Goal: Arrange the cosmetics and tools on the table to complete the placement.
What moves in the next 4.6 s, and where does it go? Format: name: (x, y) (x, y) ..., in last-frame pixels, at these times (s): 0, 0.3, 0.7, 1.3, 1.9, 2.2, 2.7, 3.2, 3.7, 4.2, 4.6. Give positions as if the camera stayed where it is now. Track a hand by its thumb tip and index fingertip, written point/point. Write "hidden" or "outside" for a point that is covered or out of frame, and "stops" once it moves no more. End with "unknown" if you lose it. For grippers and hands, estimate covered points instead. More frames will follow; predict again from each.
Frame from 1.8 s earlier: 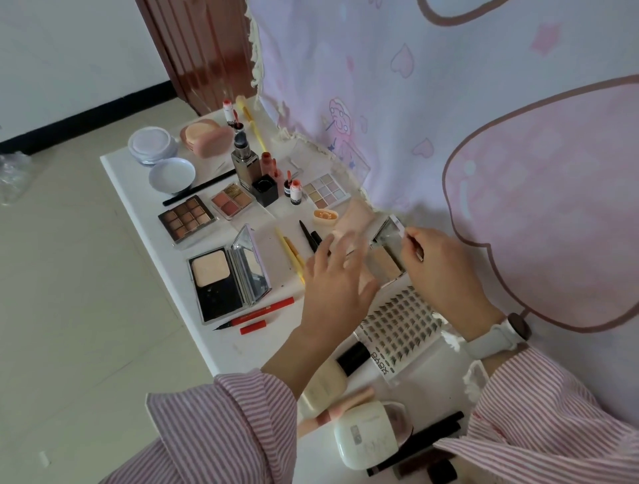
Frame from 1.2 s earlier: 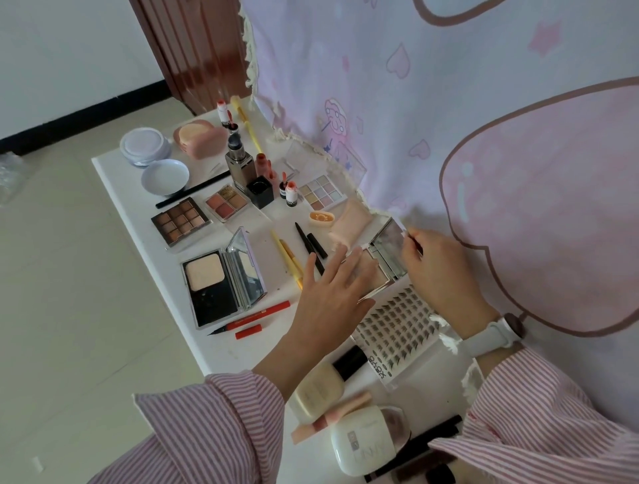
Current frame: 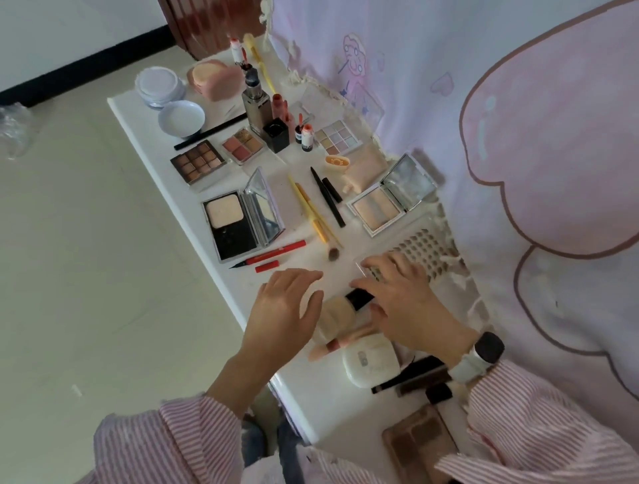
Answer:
beige foundation bottle: (334, 316) (321, 312) (311, 311) (299, 298) (299, 288) (296, 287) (297, 285) (295, 287) (287, 287) (297, 285) (287, 285)
black foundation cap with wand: (359, 297) (347, 295) (336, 297) (326, 279) (328, 270) (336, 260) (337, 259) (344, 258) (356, 247) (337, 259) (361, 247)
left hand: (321, 294)/(320, 277) (331, 325)/(319, 288) (318, 332)/(310, 287) (314, 309)/(307, 272) (314, 303)/(302, 262) (311, 297)/(299, 261) (312, 298)/(301, 259) (312, 300)/(302, 260) (305, 298)/(293, 259) (314, 296)/(303, 257) (306, 294)/(289, 255)
right hand: (374, 303)/(356, 289) (347, 303)/(346, 287) (327, 276)/(333, 287) (319, 266)/(320, 261) (314, 255)/(321, 258) (331, 260)/(322, 252) (330, 260)/(322, 252) (341, 260)/(328, 251) (357, 251)/(343, 238) (337, 265)/(320, 253) (362, 253)/(347, 237)

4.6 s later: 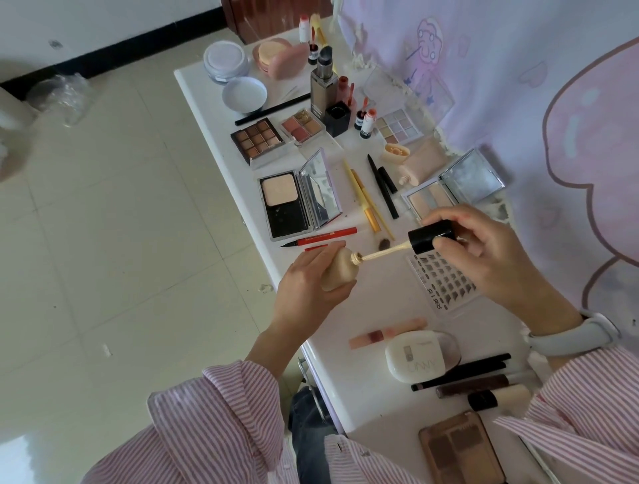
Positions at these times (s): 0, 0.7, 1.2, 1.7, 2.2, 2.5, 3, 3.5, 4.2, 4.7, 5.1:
beige foundation bottle: (339, 269) (315, 263) (310, 264) (316, 264) (317, 258) stops
black foundation cap with wand: (430, 237) (401, 241) (358, 250) (347, 252) stops
clear false eyelash box: (451, 271) (451, 271) (451, 271) (451, 271) (451, 271) (451, 271) (472, 269) (476, 278) (486, 265) (625, 448) hidden
left hand: (355, 281)/(343, 240) (332, 270)/(313, 239) (323, 273)/(307, 239) (329, 275)/(314, 244) (336, 273)/(311, 243) (332, 278)/(299, 240) (319, 307)/(298, 278) (322, 309)/(317, 292) (415, 269)/(395, 235) (410, 305)/(398, 230) (252, 468)/(259, 446)
right hand: (431, 243)/(418, 225) (403, 252)/(389, 234) (353, 256)/(359, 240) (341, 258)/(349, 237) (376, 263)/(381, 244) (410, 271)/(435, 233) (413, 269)/(430, 230) (421, 290)/(427, 255) (450, 259)/(478, 234) (483, 327)/(493, 270) outside/(351, 454)

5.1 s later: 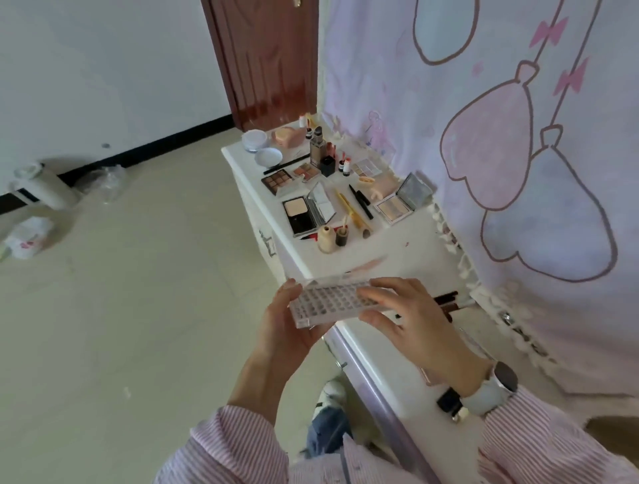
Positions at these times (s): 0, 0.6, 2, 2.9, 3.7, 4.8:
clear false eyelash box: (339, 301) (365, 368) (383, 260) (410, 246) (402, 246) (416, 254)
left hand: (308, 285)/(309, 287) (349, 354)/(347, 349) (376, 258)/(358, 239) (390, 240)/(382, 240) (385, 252)/(377, 255) (415, 221)/(398, 202)
right hand: (361, 312)/(354, 286) (355, 317)/(352, 292) (389, 269)/(376, 242) (444, 214)/(438, 199) (431, 219)/(424, 200) (449, 240)/(432, 234)

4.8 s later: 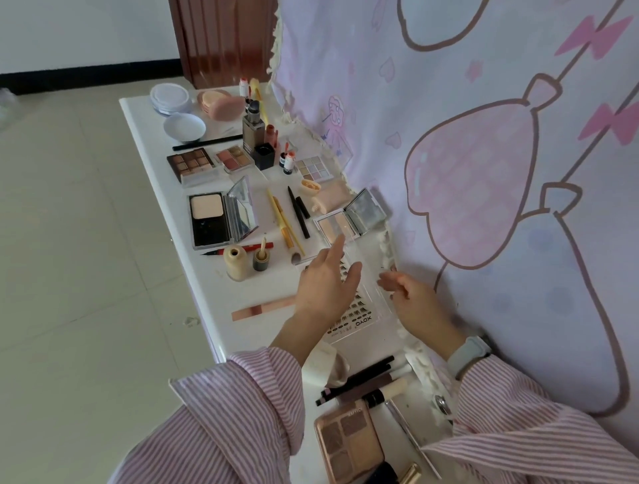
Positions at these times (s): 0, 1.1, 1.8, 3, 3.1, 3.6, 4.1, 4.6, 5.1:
clear false eyelash box: (351, 301) (345, 297) (336, 296) stops
small pink blush palette: hidden (371, 274) (412, 260) (211, 376) (208, 379) (215, 379) (214, 372) (208, 378) (218, 379)
left hand: (357, 260)/(340, 228) (340, 273)/(321, 236) (358, 260)/(389, 224) (202, 356)/(237, 360) (202, 354)/(228, 360) (234, 375)/(224, 355) (209, 346)/(236, 351) (191, 345)/(230, 345) (206, 345)/(227, 359)
right hand: (395, 288)/(376, 274) (378, 284)/(373, 258) (404, 275)/(414, 236) (231, 387)/(222, 356) (224, 386)/(216, 359) (229, 376)/(221, 366) (234, 382)/(230, 361) stops

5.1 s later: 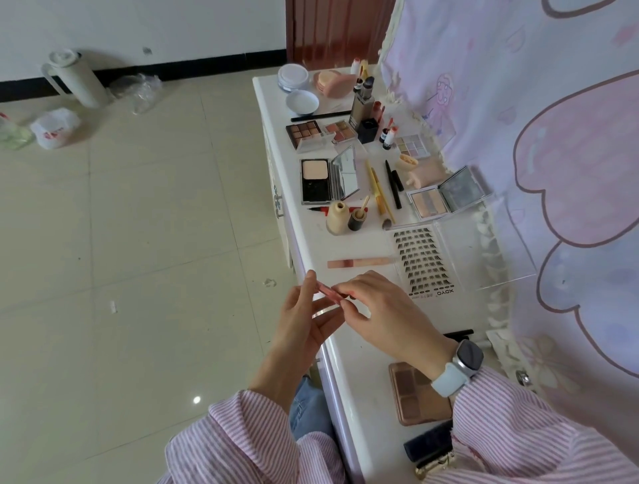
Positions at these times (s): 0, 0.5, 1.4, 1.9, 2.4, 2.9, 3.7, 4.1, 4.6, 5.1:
small pink blush palette: (329, 292) (343, 279) (342, 247) stops
pink lip gloss tube: (369, 261) (369, 261) (369, 261) (369, 260) (353, 277) (341, 281) (343, 287) (340, 287) (309, 286) (315, 263)
pink lip gloss cap with wand: (334, 263) (334, 263) (337, 267) (339, 269) (331, 267) (371, 275) (381, 278) (383, 278) (405, 269) (377, 263)
left hand: (316, 271)/(329, 288) (336, 268)/(349, 279) (326, 253)/(327, 248) (336, 273)/(331, 269) (338, 263)/(336, 261) (330, 290)/(335, 285) (342, 295)/(336, 290) (338, 293)/(335, 289) (302, 290)/(302, 282) (321, 264)/(326, 267)
right hand: (340, 301)/(332, 288) (369, 261)/(366, 259) (377, 229)/(371, 232) (391, 263)/(387, 259) (348, 285)/(348, 274) (361, 257)/(352, 272) (370, 268)/(361, 267) (370, 268)/(365, 265) (410, 269)/(401, 266) (369, 274)/(370, 267)

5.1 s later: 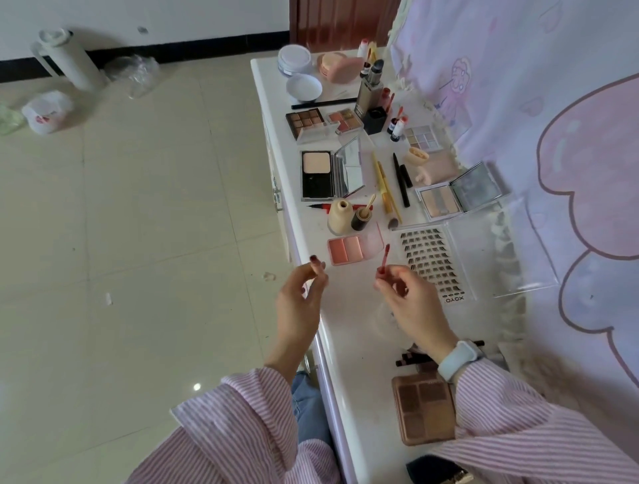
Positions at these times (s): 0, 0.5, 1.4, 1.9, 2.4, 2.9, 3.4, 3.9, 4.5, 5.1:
pink lip gloss tube: (315, 269) (341, 267) (346, 268) stops
pink lip gloss cap with wand: (382, 269) (362, 264) stops
white rounded sunscreen bottle: (391, 323) hidden hidden (397, 322) (385, 348) (406, 473) outside (423, 477) (371, 415) (344, 317)
translucent sunscreen cap: hidden hidden hidden (421, 339) (427, 376) outside outside outside (446, 442) (398, 314)
left hand: (321, 268)/(327, 271) (342, 273)/(341, 264) (337, 279)/(334, 268) (343, 315)/(325, 287) (361, 317)/(359, 307) (374, 414)/(385, 411) (385, 384)/(392, 404) (383, 399)/(396, 413) (360, 368)/(364, 382) (349, 312)/(337, 314)
right hand: (374, 280)/(374, 272) (355, 271)/(360, 263) (355, 272)/(360, 260) (393, 340)/(409, 305) (387, 370)/(393, 311) (447, 405)/(435, 449) outside/(481, 420) (468, 423)/(454, 441) (423, 401)/(414, 374) (386, 300)/(390, 298)

